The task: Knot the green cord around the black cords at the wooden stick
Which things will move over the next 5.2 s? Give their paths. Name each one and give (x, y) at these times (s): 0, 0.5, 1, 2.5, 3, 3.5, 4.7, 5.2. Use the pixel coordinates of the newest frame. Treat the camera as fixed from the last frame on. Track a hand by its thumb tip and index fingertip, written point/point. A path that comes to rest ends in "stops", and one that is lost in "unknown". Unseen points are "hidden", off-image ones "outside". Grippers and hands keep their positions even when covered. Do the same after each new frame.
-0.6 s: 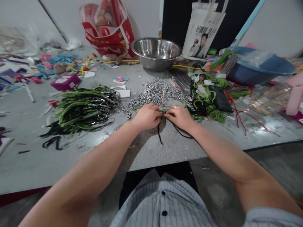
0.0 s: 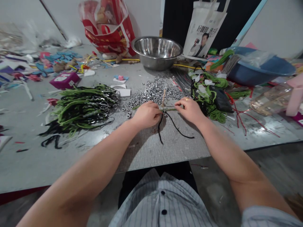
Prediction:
left hand: (158, 115)/(161, 117) (158, 112)/(163, 112) (168, 115)/(166, 117) (169, 111)/(166, 113) (162, 112)/(160, 117) (144, 109)/(144, 107) (161, 104)/(159, 107) (163, 115)/(170, 109)
right hand: (175, 107)/(173, 107) (175, 107)/(175, 108) (169, 105)/(172, 106) (173, 107)/(167, 99) (176, 99)/(175, 105) (179, 104)/(177, 99) (161, 116)/(162, 119) (168, 115)/(170, 116)

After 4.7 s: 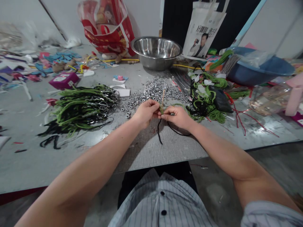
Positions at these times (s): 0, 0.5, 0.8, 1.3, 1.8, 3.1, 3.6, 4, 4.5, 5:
left hand: (160, 104)/(158, 107) (163, 115)/(169, 109) (163, 112)/(165, 114) (162, 110)/(164, 113) (161, 111)/(164, 113) (160, 113)/(163, 115) (158, 114)/(158, 117) (159, 115)/(159, 117) (161, 115)/(160, 117) (162, 116)/(161, 116)
right hand: (160, 116)/(161, 119) (168, 115)/(170, 116) (168, 113)/(169, 114) (167, 108)/(167, 108) (166, 109)/(168, 110) (166, 112)/(166, 113) (168, 115)/(166, 115) (167, 115)/(165, 115) (167, 115)/(165, 116) (167, 115)/(167, 117)

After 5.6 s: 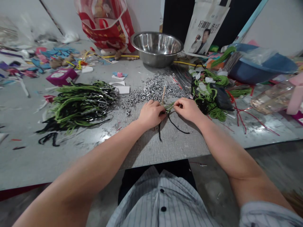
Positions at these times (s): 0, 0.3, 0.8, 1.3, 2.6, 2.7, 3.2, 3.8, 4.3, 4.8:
left hand: (164, 114)/(163, 112) (164, 115)/(163, 113) (163, 114)/(162, 112) (161, 108)/(162, 109) (164, 107)/(163, 112) (164, 107)/(162, 113) (162, 108)/(162, 111) (159, 114)/(159, 115) (160, 115)/(161, 115) (160, 111)/(161, 111)
right hand: (175, 107)/(174, 109) (179, 106)/(177, 108) (183, 104)/(181, 106) (186, 103)/(185, 106) (168, 110)/(161, 106) (168, 109)/(162, 106) (167, 110)/(165, 111) (166, 114)/(165, 115) (168, 112)/(166, 114) (168, 110)/(166, 112)

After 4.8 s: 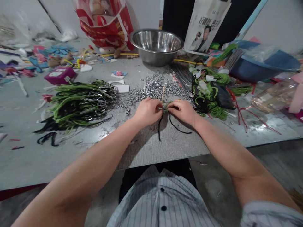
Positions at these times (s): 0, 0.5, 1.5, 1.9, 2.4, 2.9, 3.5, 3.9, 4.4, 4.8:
left hand: (160, 110)/(161, 110) (164, 106)/(160, 114) (159, 113)/(160, 114) (160, 112)/(160, 113) (160, 111)/(160, 113) (160, 112)/(160, 114) (156, 113)/(158, 114) (156, 113)/(158, 114) (154, 112)/(156, 114) (148, 113)/(150, 116)
right hand: (168, 109)/(166, 111) (166, 108)/(164, 110) (168, 111)/(166, 113) (167, 111)/(165, 113) (166, 111)/(164, 113) (166, 113)/(163, 111) (175, 105)/(171, 105) (176, 107)/(172, 107) (175, 107)/(175, 110) (178, 107)/(177, 110)

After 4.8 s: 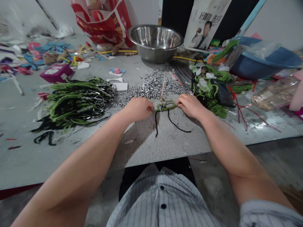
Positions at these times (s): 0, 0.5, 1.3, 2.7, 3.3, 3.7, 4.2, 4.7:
green cord: (166, 106) (165, 107) (159, 109) (161, 108) (161, 109) (165, 109) stops
left hand: (147, 111)/(149, 114) (145, 112)/(147, 114) (144, 110)/(145, 111) (156, 112)/(160, 108) (158, 113)/(161, 110) (162, 115)/(162, 110) (162, 113)/(159, 112) (159, 114)/(160, 111)
right hand: (178, 105)/(177, 108) (177, 102)/(175, 103) (166, 112)/(164, 111) (163, 113)/(161, 110) (164, 114)/(162, 113) (170, 107)/(167, 107) (174, 106)/(173, 108) (171, 124)/(173, 124)

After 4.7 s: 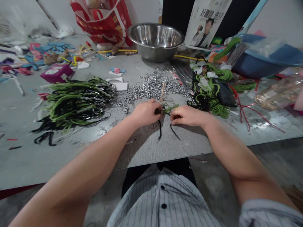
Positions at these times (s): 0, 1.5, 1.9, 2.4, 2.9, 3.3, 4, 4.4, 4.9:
black cord with two tails: (167, 124) (160, 121) (161, 120) (162, 122) (163, 124) (162, 124) (161, 123) (160, 120) (161, 118)
left hand: (159, 114)/(160, 111) (159, 112)/(159, 111) (159, 112)/(159, 111) (166, 113)/(160, 108) (168, 119)/(160, 109) (167, 131)/(163, 108) (152, 107)/(157, 107) stops
right hand: (172, 124)/(173, 124) (165, 114)/(165, 114) (164, 114)/(164, 112) (165, 121)/(162, 103) (171, 103)/(170, 105) (173, 100)/(171, 103) (167, 126)/(170, 129) (161, 129)/(161, 131) (154, 136)/(156, 137)

